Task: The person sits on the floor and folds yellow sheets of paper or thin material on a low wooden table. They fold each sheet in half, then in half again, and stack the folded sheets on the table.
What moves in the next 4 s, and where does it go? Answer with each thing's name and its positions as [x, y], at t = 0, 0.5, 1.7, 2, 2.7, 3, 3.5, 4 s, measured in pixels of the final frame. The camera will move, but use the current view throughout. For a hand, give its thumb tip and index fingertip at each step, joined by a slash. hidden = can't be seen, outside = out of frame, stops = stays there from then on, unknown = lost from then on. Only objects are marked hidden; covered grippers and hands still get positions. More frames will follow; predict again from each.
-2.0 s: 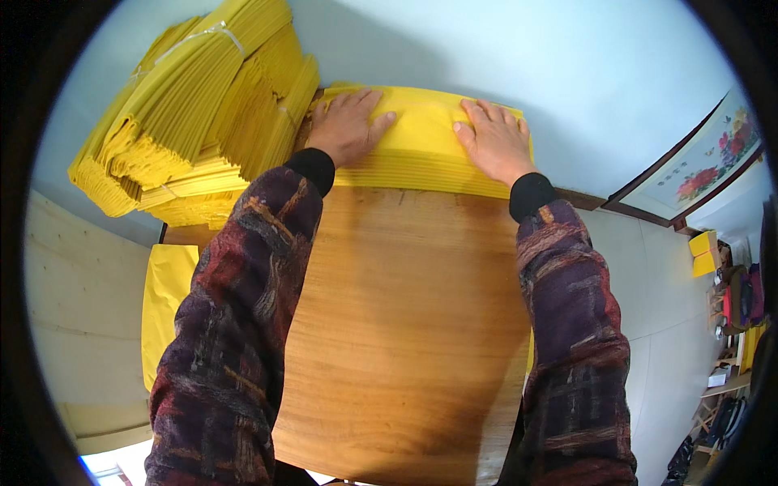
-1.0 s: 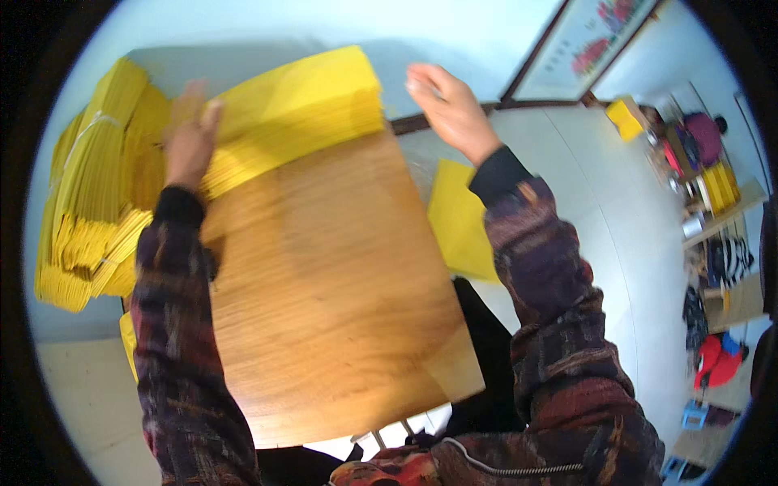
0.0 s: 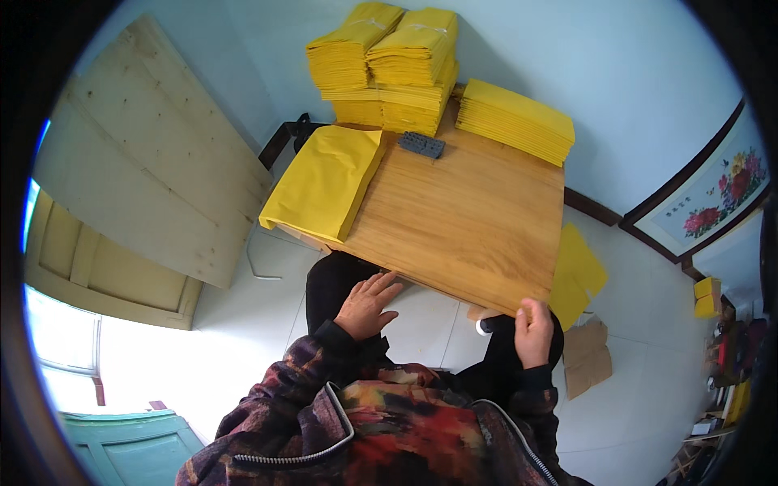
left hand: [392, 316]/[399, 286] [410, 335]/[418, 317] [394, 339]/[382, 335] [388, 332]/[377, 330] [384, 333]/[372, 334] [388, 335]/[376, 335] [393, 335]/[380, 333] [409, 340]/[399, 339]
right hand: [521, 312]/[526, 303] [426, 365]/[428, 359] unknown

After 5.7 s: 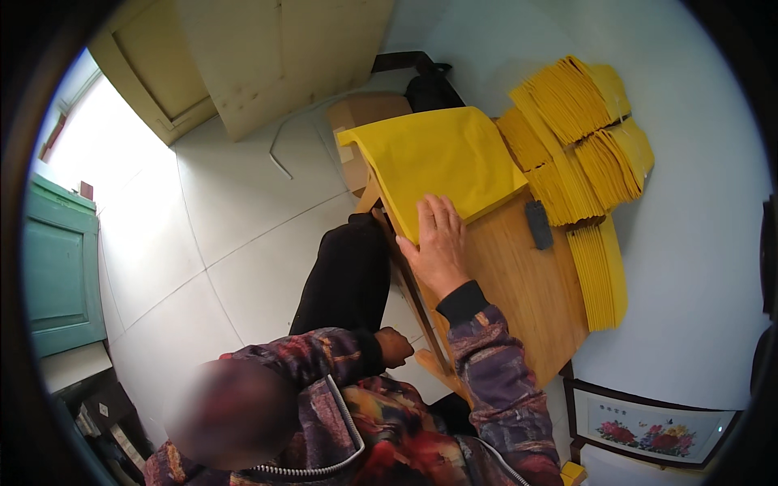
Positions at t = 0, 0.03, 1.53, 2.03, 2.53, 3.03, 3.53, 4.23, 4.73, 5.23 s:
left hand: [399, 363]/[397, 356] [399, 363]/[397, 356] [409, 210]/[420, 196] [414, 196]/[419, 191] stops
right hand: [409, 237]/[424, 205] [407, 236]/[423, 202] [434, 222]/[435, 223] [451, 211]/[456, 203] [424, 238]/[430, 228] [432, 222]/[436, 228] [443, 223]/[455, 214] [427, 232]/[433, 231] [434, 225]/[437, 229] [433, 222]/[438, 226]

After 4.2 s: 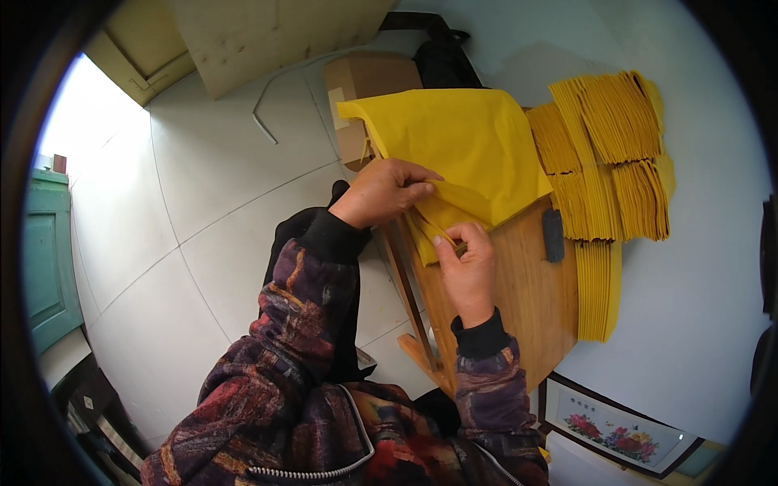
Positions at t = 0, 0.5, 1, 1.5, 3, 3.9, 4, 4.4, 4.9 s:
right hand: [439, 239]/[445, 238] [449, 233]/[450, 237] [448, 229]/[452, 234] [474, 204]/[479, 207] [470, 267]/[480, 257] [447, 239]/[451, 236] [451, 235]/[453, 235] [474, 212]/[478, 212] [431, 254]/[444, 236]

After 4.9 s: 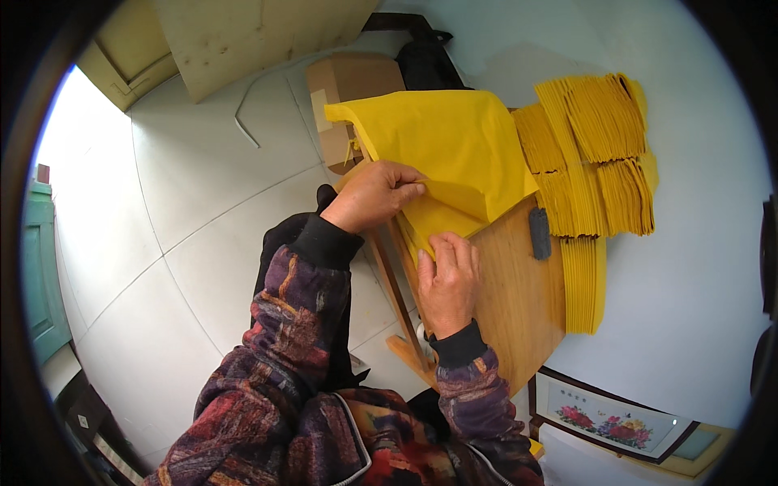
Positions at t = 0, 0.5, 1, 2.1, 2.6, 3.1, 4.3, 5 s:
right hand: [421, 256]/[433, 238] [435, 242]/[442, 241] [447, 236]/[446, 238] [432, 248]/[435, 242] [448, 233]/[450, 237] [461, 224]/[472, 216] [455, 224]/[460, 228] [425, 252]/[430, 241]

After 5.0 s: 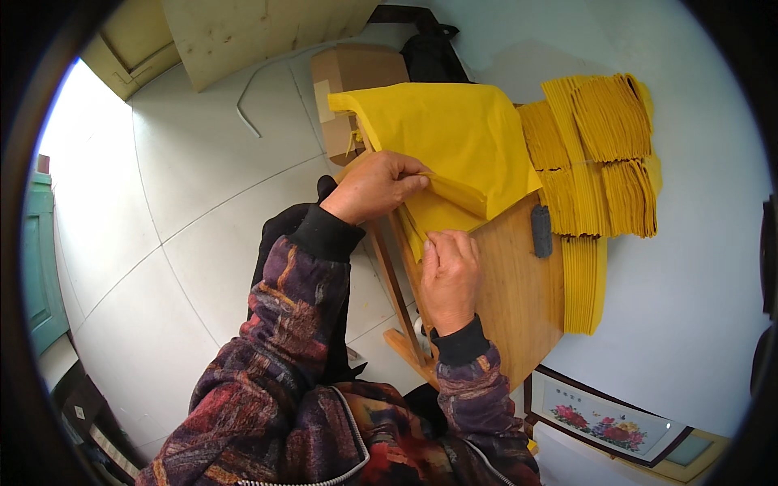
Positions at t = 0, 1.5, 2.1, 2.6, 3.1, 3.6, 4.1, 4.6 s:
right hand: [426, 246]/[432, 235] [538, 240]/[544, 242] [424, 250]/[435, 228] [435, 237]/[443, 235] [441, 234]/[445, 232] [466, 205]/[469, 210] [424, 248]/[435, 231] [435, 234]/[443, 231]

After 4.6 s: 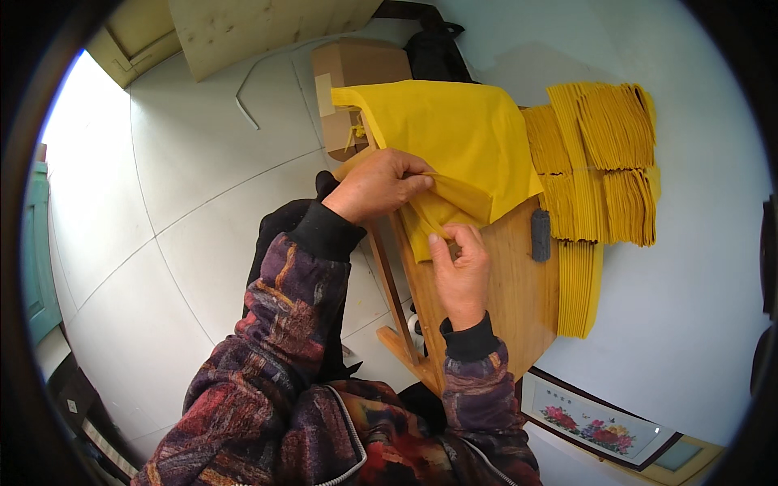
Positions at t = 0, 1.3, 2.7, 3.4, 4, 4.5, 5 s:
right hand: [435, 235]/[443, 232] [425, 247]/[434, 237] [456, 219]/[459, 223] [443, 245]/[459, 230] [436, 241]/[441, 237] [444, 234]/[445, 239] [451, 229]/[458, 232]

